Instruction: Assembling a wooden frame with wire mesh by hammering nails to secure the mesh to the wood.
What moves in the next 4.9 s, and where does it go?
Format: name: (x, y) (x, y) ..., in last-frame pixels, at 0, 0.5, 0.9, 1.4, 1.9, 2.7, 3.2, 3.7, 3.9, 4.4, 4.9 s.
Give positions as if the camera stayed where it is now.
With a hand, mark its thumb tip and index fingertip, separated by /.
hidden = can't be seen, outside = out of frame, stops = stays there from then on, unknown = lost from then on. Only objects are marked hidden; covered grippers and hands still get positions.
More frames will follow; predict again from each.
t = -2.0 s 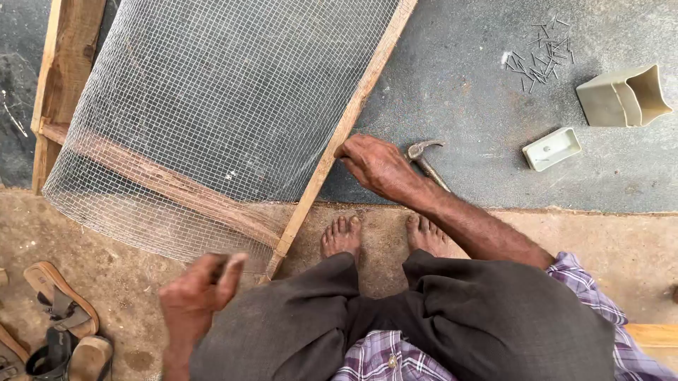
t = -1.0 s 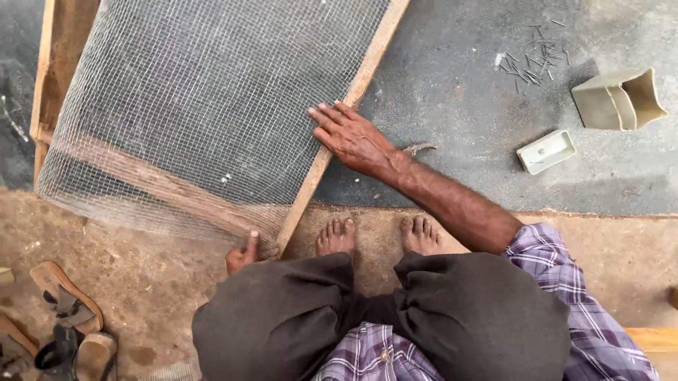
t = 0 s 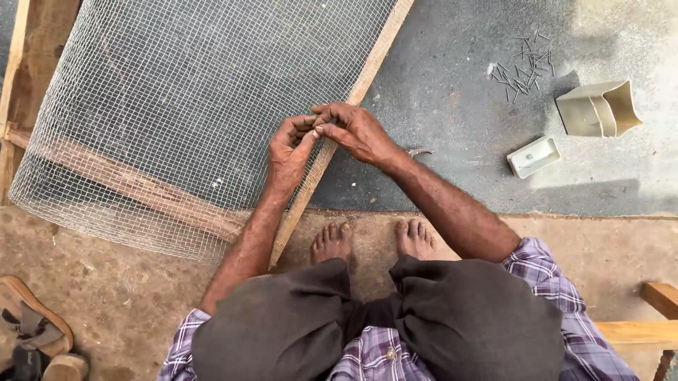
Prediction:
claw hammer: (420, 153) (420, 153) (420, 153) (420, 153) (410, 192) (362, 93) (390, 82) (378, 101) (413, 97) (391, 109) (404, 102)
small steel nail: (317, 129) (317, 123) (339, 92) (371, 50) (369, 47) (374, 45) hidden hidden hidden hidden hidden
left hand: (317, 135)/(316, 123) (316, 131)/(312, 113) (322, 62)/(321, 60) (371, 57)/(367, 54) (369, 54)/(366, 53) (373, 63)/(369, 44) (381, 81)/(338, 41) (379, 82)/(343, 37) (376, 83)/(342, 39) (389, 101)/(343, 42) (376, 97)/(349, 50)
right hand: (321, 130)/(318, 125) (322, 120)/(319, 120) (321, 159)/(306, 138) (425, 215)/(443, 178) (440, 205)/(446, 189) (416, 117)/(412, 72) (435, 110)/(443, 61) (408, 118)/(406, 75) (435, 105)/(446, 53) (417, 138)/(418, 99) (420, 128)/(420, 91)

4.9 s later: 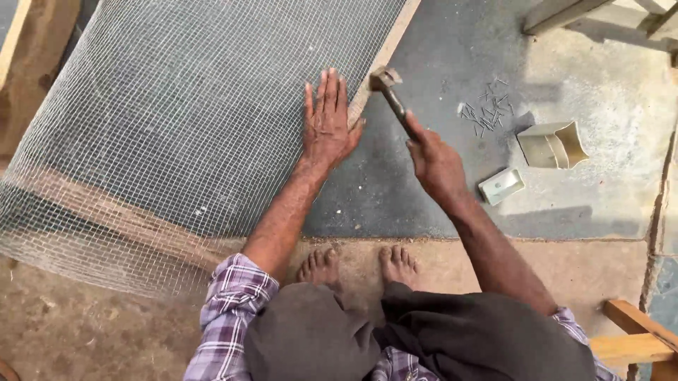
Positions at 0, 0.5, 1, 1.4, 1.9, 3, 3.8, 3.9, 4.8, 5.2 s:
claw hammer: (404, 120) (432, 183) (435, 195) stops
small steel nail: hidden hidden hidden hidden hidden hidden (307, 179) (305, 179) (348, 112) (349, 112)
left hand: (364, 120)/(341, 77) (351, 115)/(343, 105) (327, 135)/(329, 104) (320, 168)/(318, 135) (289, 194)/(298, 156) (304, 215)/(301, 172) (303, 190)/(303, 177) (301, 189)/(301, 175) (348, 119)/(346, 115) (349, 117)/(345, 112)
right hand: (408, 147)/(411, 112) (426, 190)/(432, 168) (468, 121)/(476, 112) (473, 118)/(475, 113) (483, 119)/(490, 118) (392, 130)/(383, 116) (306, 177)/(307, 168) (308, 177)/(306, 167) (416, 213)/(435, 180) (436, 210)/(442, 183)

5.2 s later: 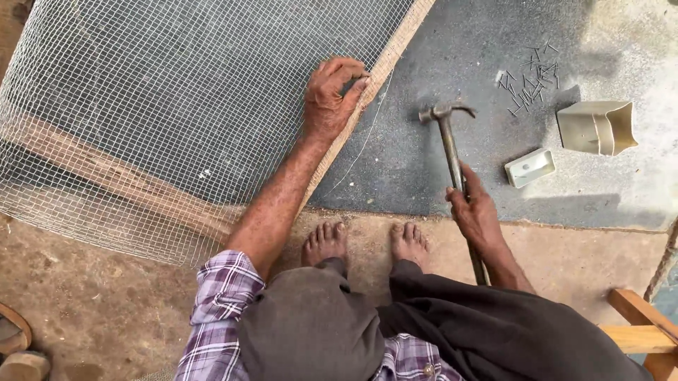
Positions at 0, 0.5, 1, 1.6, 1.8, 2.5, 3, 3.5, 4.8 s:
claw hammer: (459, 182) (422, 125) (433, 128) (465, 117) (427, 122) (409, 127) (424, 146) stops
left hand: (368, 82)/(365, 77) (369, 87)/(365, 83) (372, 118)/(342, 73) (369, 118)/(342, 76) (370, 113)/(341, 68) (367, 115)/(340, 71) (361, 135)/(350, 102) (331, 123)/(340, 103) (335, 123)/(331, 116)
right hand: (451, 192)/(460, 164) (434, 163)/(436, 119) (439, 163)/(444, 130) (459, 134)/(478, 88) (432, 155)/(434, 111) (414, 160)/(416, 128) (437, 162)/(436, 159) (484, 87)/(488, 79) (338, 115)/(340, 117)

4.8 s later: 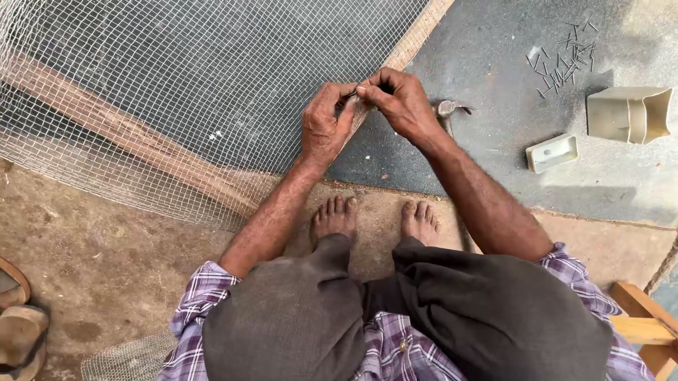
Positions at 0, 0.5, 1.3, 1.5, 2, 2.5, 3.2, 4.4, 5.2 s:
wire mesh sheet: (191, 79) (191, 79) (191, 79) (207, 101) (213, 88) (217, 75) (210, 83) (203, 84) (203, 57)
small steel nail: (353, 93) (343, 86) (224, 226) (265, 223) (270, 206) (260, 211) (260, 204) (196, 248) (321, 108)
left hand: (358, 98)/(354, 90) (337, 85)/(338, 86) (212, 230)/(213, 227) (258, 225)/(258, 222) (262, 206)/(264, 205) (253, 211)/(254, 209) (255, 206)/(255, 203) (184, 251)/(182, 251) (217, 261)/(224, 234)
right hand: (361, 89)/(363, 91) (362, 101)/(356, 71) (355, 114)/(350, 77) (359, 120)/(355, 74) (342, 169)/(306, 126) (365, 142)/(338, 130) (424, 189)/(405, 182) (362, 129)/(322, 114) (357, 137)/(321, 117)

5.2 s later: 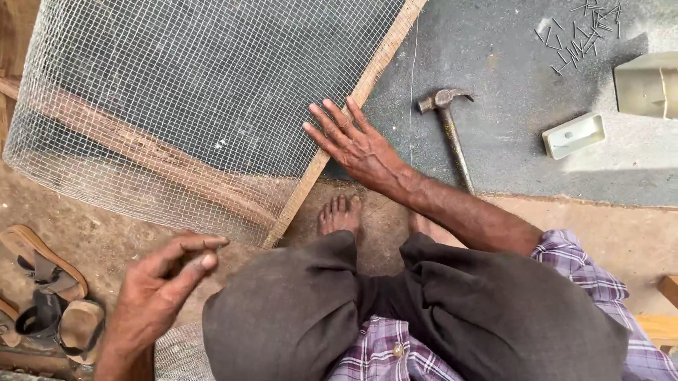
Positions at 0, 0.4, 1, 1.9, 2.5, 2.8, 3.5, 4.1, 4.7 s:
claw hammer: (462, 167) (462, 167) (457, 159) (418, 102) (448, 108) (422, 108) (453, 156) (456, 163) (456, 163)
small steel nail: (294, 120) (351, 46) (362, 59) (368, 62) hidden hidden hidden hidden hidden
left hand: (204, 265)/(212, 240) (346, 54)/(349, 52) (363, 66)/(360, 58) (369, 72)/(367, 58) (377, 89)/(337, 38) (372, 92)/(333, 41) (383, 18)/outside (355, 47)/(356, 5) (358, 46)/(356, 13)
right hand: (343, 142)/(304, 126) (347, 153)/(310, 127) (451, 165)/(463, 140) (431, 143)/(428, 99) (442, 137)/(450, 97) (425, 150)/(423, 109) (457, 160)/(459, 143) (547, 19)/(552, 11) (569, 16)/outside

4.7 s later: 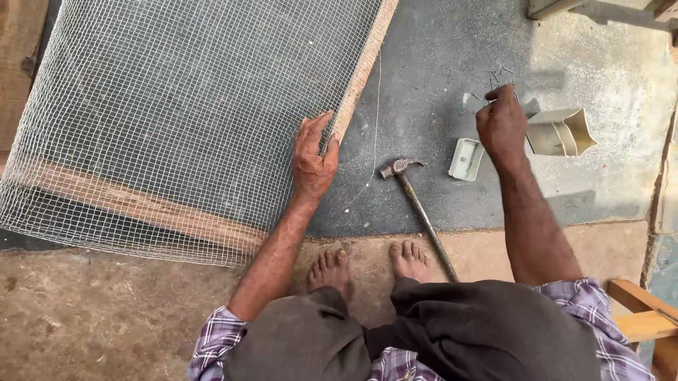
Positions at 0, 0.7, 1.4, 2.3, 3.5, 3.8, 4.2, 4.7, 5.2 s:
claw hammer: (426, 219) (426, 219) (420, 217) (368, 155) (395, 167) (367, 154) (379, 160) (418, 235) (415, 237)
left hand: (334, 138)/(330, 115) (328, 137)/(327, 132) (328, 138)/(326, 131) (327, 138)/(324, 132) (311, 148)/(304, 121) (311, 148)/(305, 119) (310, 147)/(305, 121) (361, 171)/(345, 158) (357, 174)/(348, 169)
right hand: (491, 107)/(495, 95) (346, 140)/(347, 128) (413, 224)/(415, 202) (380, 182)/(371, 144) (389, 176)/(383, 139) (373, 183)/(365, 148) (384, 185)/(380, 154) (414, 213)/(417, 212) (455, 121)/(457, 114)

